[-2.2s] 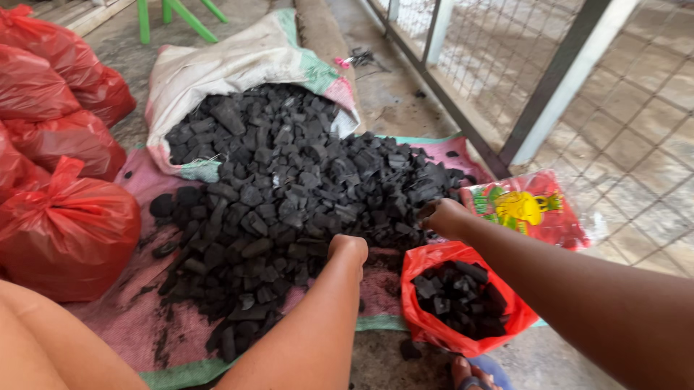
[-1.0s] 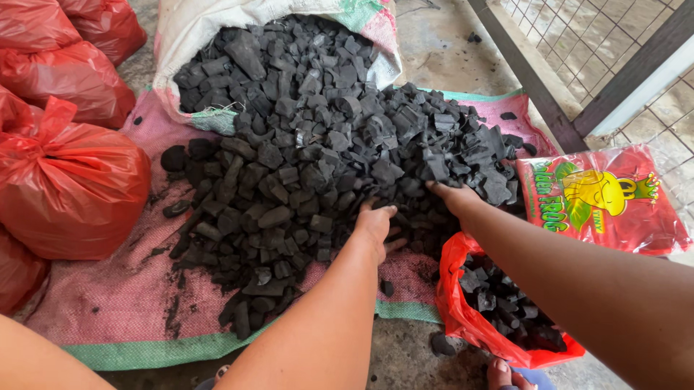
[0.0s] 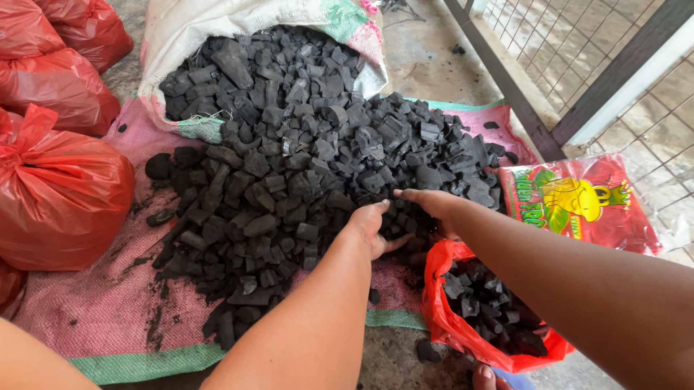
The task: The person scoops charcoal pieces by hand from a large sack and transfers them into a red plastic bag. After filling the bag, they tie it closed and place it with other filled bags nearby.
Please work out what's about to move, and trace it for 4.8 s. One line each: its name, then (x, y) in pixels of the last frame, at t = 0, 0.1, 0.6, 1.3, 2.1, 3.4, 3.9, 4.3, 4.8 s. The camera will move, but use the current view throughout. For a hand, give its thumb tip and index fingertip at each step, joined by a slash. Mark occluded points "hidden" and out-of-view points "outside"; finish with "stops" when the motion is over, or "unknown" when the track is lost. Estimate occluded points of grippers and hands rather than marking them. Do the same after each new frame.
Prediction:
open red plastic bag: (490, 309) (490, 309) (490, 309) (490, 309) (490, 309) (490, 309) (490, 309) (508, 305) (486, 295)
handful of charcoal pieces: (410, 222) (412, 218) (449, 204) (527, 286) hidden hidden hidden hidden hidden
single charcoal lump: (427, 351) (427, 351) (427, 351) (427, 351) (427, 351) (440, 353) (451, 326) hidden hidden
left hand: (387, 201)/(401, 203) (389, 198)/(403, 198) (422, 180)/(434, 177) (498, 251)/(519, 255) (499, 262)/(490, 269) (440, 379)/(427, 350) (483, 349)/(472, 350) (499, 281)/(487, 267) (460, 307)/(467, 287)
right hand: (395, 194)/(398, 211) (400, 192)/(403, 206) (439, 174)/(443, 190) (525, 255)/(523, 270) (529, 299)/(533, 300) (526, 383)/(532, 381) (526, 314)/(528, 308) (562, 293)/(563, 284) (543, 333)/(537, 278)

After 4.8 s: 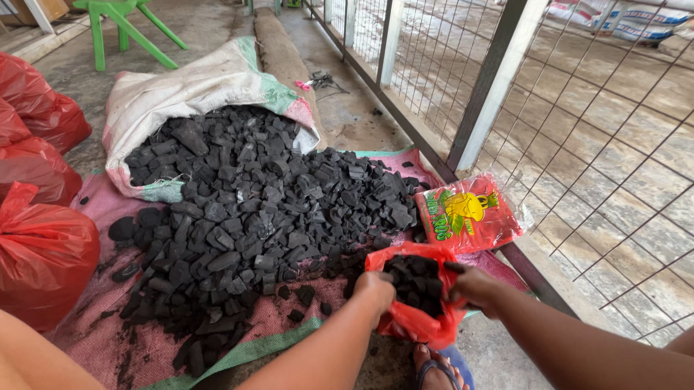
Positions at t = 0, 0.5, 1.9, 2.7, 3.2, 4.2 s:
open red plastic bag: (418, 292) (404, 256) (406, 263) (415, 271) (411, 280) (402, 235)
left hand: (389, 295)/(393, 280) (391, 249)/(387, 229) (373, 251)/(361, 253) (379, 254)/(378, 258) (379, 260)/(398, 271) (360, 210)/(371, 211)
right hand: (448, 299)/(442, 263) (422, 247)/(421, 219) (433, 266)/(451, 258) (471, 258)/(469, 254) (442, 269)/(434, 258) (444, 229)/(427, 205)

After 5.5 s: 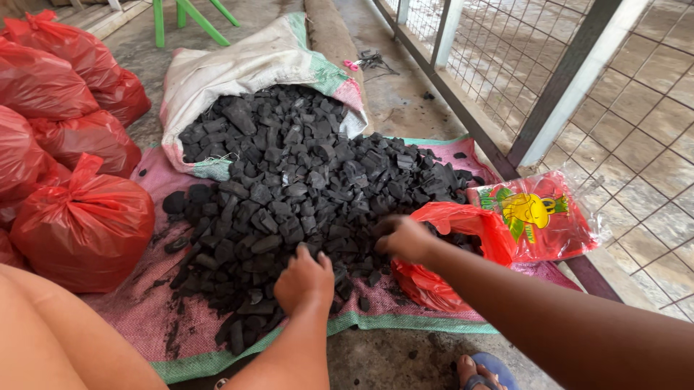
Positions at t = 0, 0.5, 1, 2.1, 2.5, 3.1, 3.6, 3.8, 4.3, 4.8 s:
handful of charcoal pieces: hidden hidden hidden (374, 223) (371, 220) (369, 215) (410, 188) (447, 193) (467, 233) (457, 245)
left hand: (320, 255)/(304, 260) (339, 247)/(313, 244) (345, 227)/(315, 226) (358, 214)/(341, 211) (354, 207)/(349, 207) (343, 195)/(354, 201) (382, 165)/(392, 166) (419, 167)/(435, 173) (445, 206)/(462, 216) (436, 217)/(433, 219)
right hand: (379, 247)/(376, 235) (359, 261)/(393, 229) (356, 211)/(403, 202) (366, 205)/(386, 193) (367, 193)/(375, 199) (357, 191)/(367, 194) (400, 159)/(401, 172) (442, 164)/(442, 178) (464, 204)/(466, 218) (465, 244)/(463, 233)

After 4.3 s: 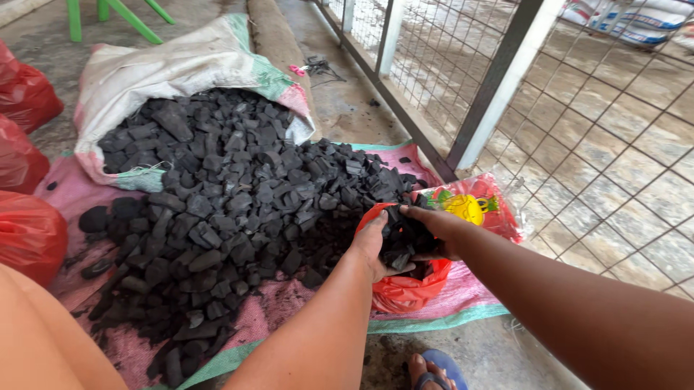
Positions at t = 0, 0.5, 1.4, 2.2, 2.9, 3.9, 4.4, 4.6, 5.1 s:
open red plastic bag: (410, 271) (410, 271) (404, 263) (398, 260) (403, 266) stops
handful of charcoal pieces: (406, 237) (397, 250) hidden hidden hidden hidden hidden hidden hidden
left hand: (384, 212)/(401, 221) (376, 223)/(374, 225) (362, 235)/(354, 230) (340, 230)/(341, 228) (294, 231)/(276, 221) (320, 218)/(298, 210) (320, 221)/(304, 212) (324, 220)/(305, 212) (337, 203)/(319, 197)
right hand: (401, 209)/(404, 223) (404, 248)/(402, 237) (429, 232)/(420, 215) (433, 294)/(420, 277) (379, 203)/(386, 185) (366, 220)/(369, 173) (365, 209)/(369, 177) (363, 205)/(366, 182) (348, 206)/(344, 182)

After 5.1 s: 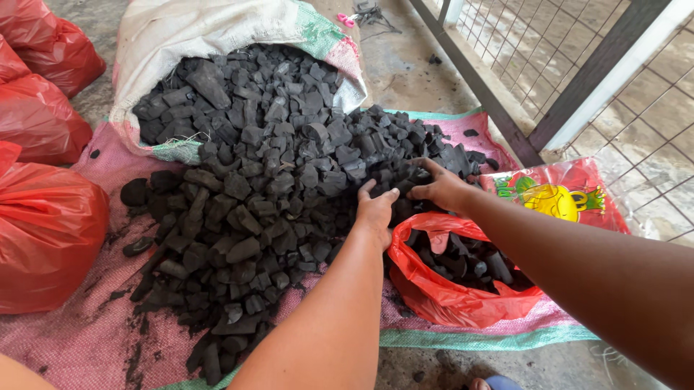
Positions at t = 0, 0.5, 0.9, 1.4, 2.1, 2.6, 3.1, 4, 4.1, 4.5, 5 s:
open red plastic bag: (464, 271) (464, 271) (464, 271) (464, 271) (464, 271) (476, 273) (467, 274) (479, 275) (473, 274) (466, 267) (470, 266)
handful of charcoal pieces: (404, 190) (429, 157) (492, 203) (510, 273) (483, 253) hidden hidden hidden hidden hidden hidden
left hand: (395, 191)/(372, 180) (410, 156)/(395, 134) (476, 200)/(467, 171) (484, 251)/(494, 251) (456, 225)/(469, 228) (453, 229)/(444, 224) (479, 301)/(483, 283) (432, 261)/(425, 250) (420, 258)/(422, 243) (417, 247)/(413, 217) (431, 251)/(422, 238)
right hand: (409, 196)/(404, 165) (421, 152)/(418, 113) (496, 198)/(493, 154) (513, 258)/(501, 239) (488, 224)/(486, 226) (525, 237)/(531, 233) (539, 288)/(536, 282) (491, 278)/(484, 248) (501, 296)/(487, 272) (514, 247)/(491, 232) (562, 252)/(503, 204)

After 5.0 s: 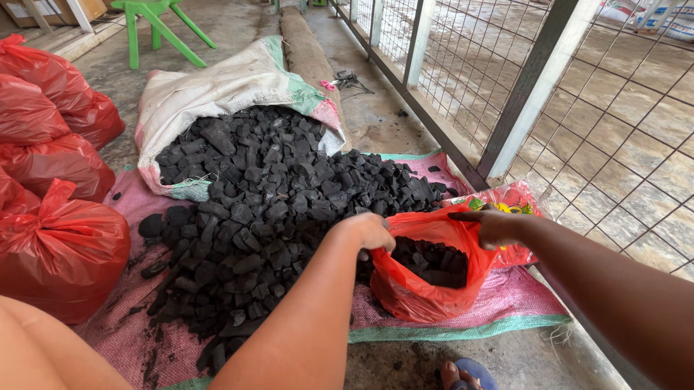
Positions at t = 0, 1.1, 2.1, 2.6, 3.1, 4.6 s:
open red plastic bag: (432, 268) (419, 258) stops
left hand: (393, 247)/(387, 240) (322, 237)/(326, 234) (349, 238)/(333, 231) (353, 239)/(336, 234) (353, 227)/(343, 227) (362, 216)/(377, 220)
right hand: (495, 246)/(450, 215) (370, 231)/(381, 224) (414, 225)/(411, 200) (399, 213)/(418, 193) (389, 204)/(413, 201) (362, 210)/(363, 214)

